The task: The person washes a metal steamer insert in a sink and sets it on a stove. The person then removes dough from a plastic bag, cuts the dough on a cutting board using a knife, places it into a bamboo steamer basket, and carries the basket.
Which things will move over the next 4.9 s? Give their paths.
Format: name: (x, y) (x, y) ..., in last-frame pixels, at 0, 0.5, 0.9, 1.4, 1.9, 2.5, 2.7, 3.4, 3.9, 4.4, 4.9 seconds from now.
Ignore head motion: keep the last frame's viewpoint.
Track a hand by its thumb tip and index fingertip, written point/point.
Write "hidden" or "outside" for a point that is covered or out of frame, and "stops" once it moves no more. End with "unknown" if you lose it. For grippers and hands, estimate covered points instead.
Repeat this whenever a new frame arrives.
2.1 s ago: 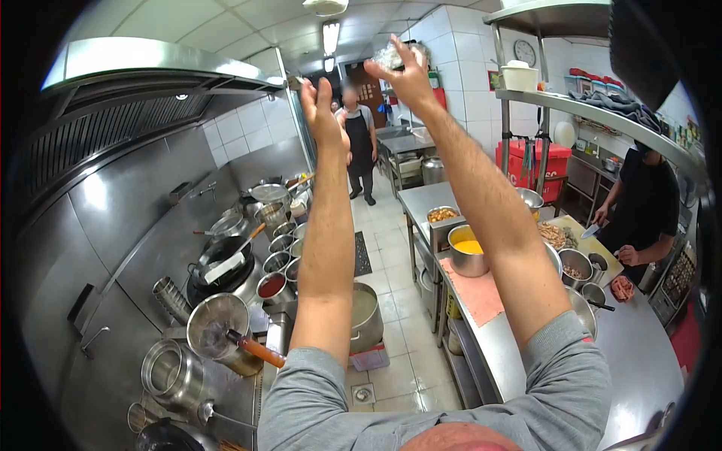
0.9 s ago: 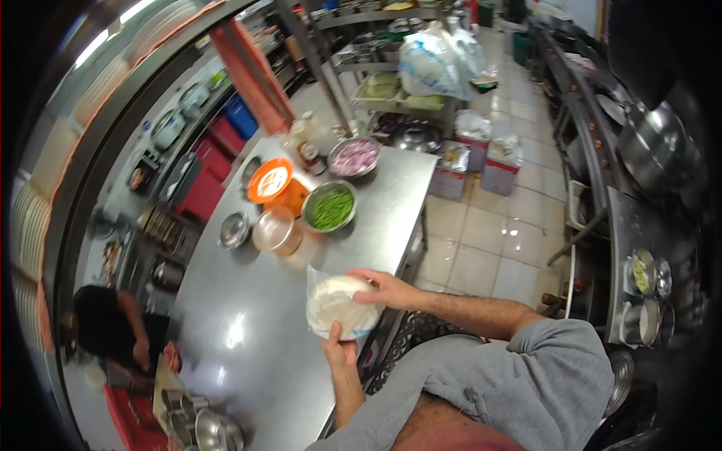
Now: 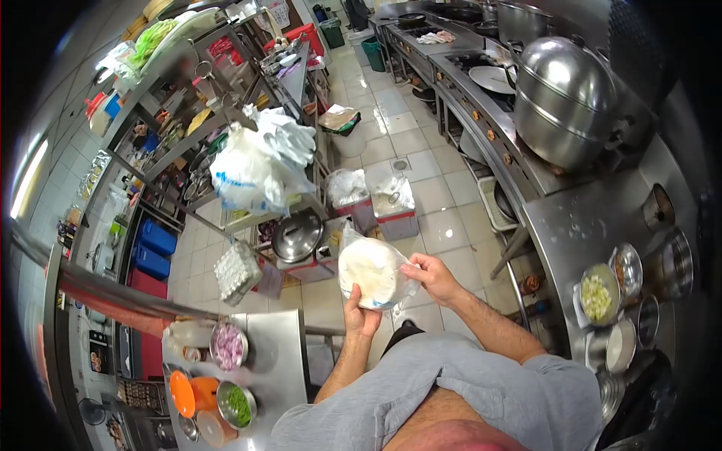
white dough ball: (370, 271) (413, 142) (419, 101) (391, 78) (374, 49) (354, 40) (348, 38) (341, 29) (337, 23) (333, 17) (319, 11)
clear plastic bag: (373, 267) (412, 140) (418, 99) (389, 76) (372, 48) (353, 40) (347, 38) (340, 29) (337, 22) (334, 17) (318, 10)
left hand: (353, 284)/(364, 271) (408, 152)/(396, 141) (416, 100)/(413, 100) (383, 76)/(384, 77) (368, 49)/(366, 50) (351, 41)/(350, 42) (345, 36)/(346, 39) (336, 25)/(338, 26) (333, 19)/(334, 19) (329, 14)/(329, 14) (313, 8)/(313, 8)
right hand: (402, 269)/(405, 274) (410, 136)/(413, 140) (410, 93)/(412, 93) (391, 70)/(393, 71) (371, 43)/(373, 45) (351, 38)/(352, 39) (345, 36)/(346, 36) (345, 29)/(344, 29) (343, 23)/(343, 22) (339, 17)/(339, 17) (323, 10)/(323, 9)

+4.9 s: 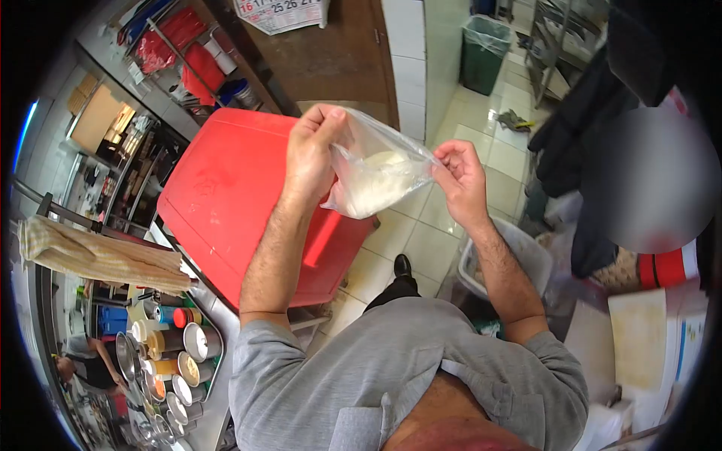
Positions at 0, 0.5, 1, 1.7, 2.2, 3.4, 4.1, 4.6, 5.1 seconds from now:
white dough ball: (378, 183) (290, 69) (299, 56) (265, 45) (217, 58) (129, 159) (114, 212) (105, 255) (103, 260)
clear plastic bag: (378, 167) (289, 61) (295, 49) (274, 37) (221, 56) (129, 156) (113, 211) (104, 254) (103, 261)
left hand: (339, 112)/(344, 120) (260, 44)/(264, 47) (264, 39)/(269, 42) (273, 21)/(268, 22) (203, 63)/(209, 65) (124, 167)/(125, 166) (115, 216)/(115, 222) (107, 258)/(108, 266) (105, 253)/(106, 266)
right hand: (434, 165)/(435, 157) (359, 67)/(351, 61) (330, 53)/(321, 67) (278, 39)/(267, 47) (218, 40)/(209, 53) (135, 144)/(135, 143) (110, 205)/(109, 208) (103, 247)/(101, 249) (99, 261)/(100, 264)

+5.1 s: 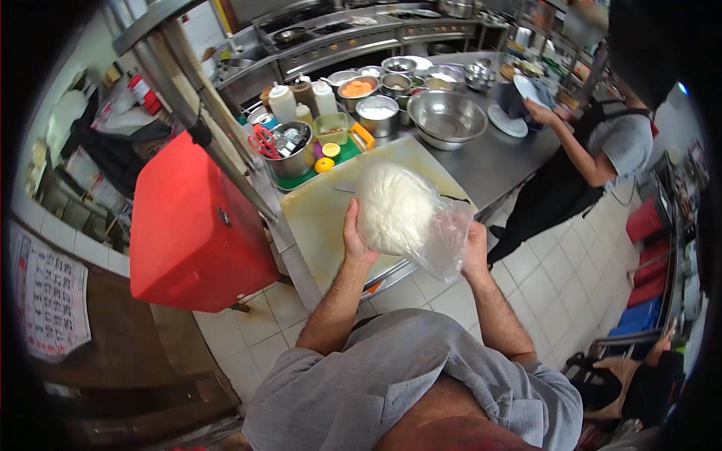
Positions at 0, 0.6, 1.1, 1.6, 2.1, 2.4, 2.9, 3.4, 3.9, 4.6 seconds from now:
white dough ball: (396, 210) (357, 229) (379, 252) (391, 246) (360, 251) (366, 240) (371, 253) (381, 264) (399, 228) (350, 222)
clear plastic bag: (414, 218) (378, 232) (388, 249) (395, 245) (359, 250) (362, 243) (363, 258) (376, 268) (361, 274) (316, 188)
left hand: (349, 200)/(375, 188) (310, 225)/(333, 205) (368, 219)/(368, 217) (350, 212)/(359, 216) (311, 222)/(316, 226) (329, 222)/(332, 229) (317, 237)/(325, 240) (352, 249)/(355, 243) (331, 272)/(334, 271) (296, 201)/(287, 196)
right hand: (440, 225)/(437, 218) (401, 240)/(400, 215) (402, 262)/(406, 221) (417, 250)/(407, 220) (383, 251)/(381, 223) (382, 241)/(387, 209) (388, 251)/(392, 225) (385, 260)/(380, 236) (404, 224)/(410, 212) (433, 150)/(449, 134)

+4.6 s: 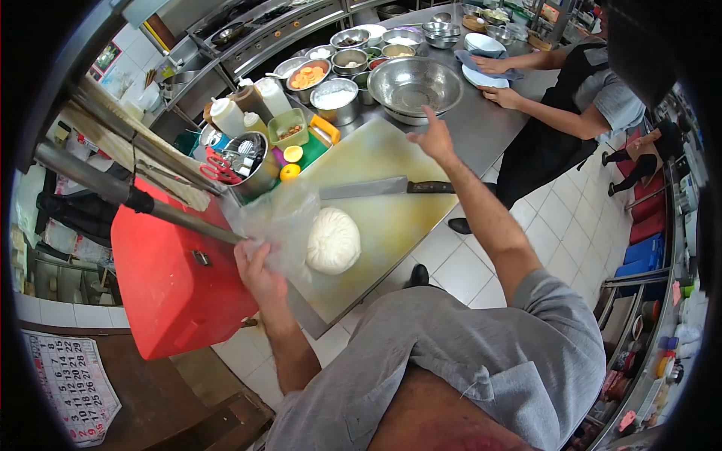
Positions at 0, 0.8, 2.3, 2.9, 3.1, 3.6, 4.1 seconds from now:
clear plastic bag: (282, 223) (413, 95) hidden hidden hidden hidden hidden
large steel colander: (414, 86) (435, 50) (438, 89) stops
left hand: (264, 245)/(252, 241) (404, 101)/(391, 96) unknown
right hand: (407, 136)/(422, 112) (461, 87)/(465, 85) (608, 320)/(607, 318) (651, 272)/(646, 263) (651, 243)/(646, 240) (650, 168)/(647, 167) (616, 119)/(612, 119)

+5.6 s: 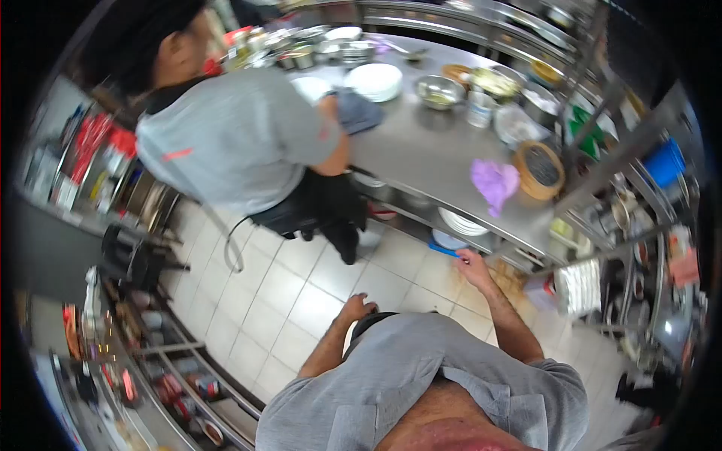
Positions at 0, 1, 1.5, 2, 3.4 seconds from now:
left hand: (377, 302)/(368, 293) (218, 306)/(216, 302) (211, 290)/(212, 288) (248, 307)/(250, 304) (450, 248)/(458, 248)
right hand: (454, 261)/(456, 253) (249, 291)/(255, 289) (264, 284)/(271, 283) (338, 324)/(344, 327) (538, 165)/(546, 151)

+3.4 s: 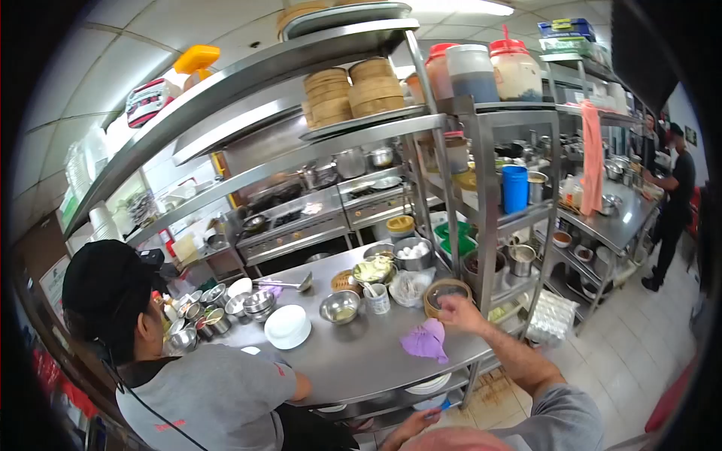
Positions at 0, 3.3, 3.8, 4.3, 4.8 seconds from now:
bamboo steamer basket: hidden hidden (478, 98) (421, 272) (477, 331)

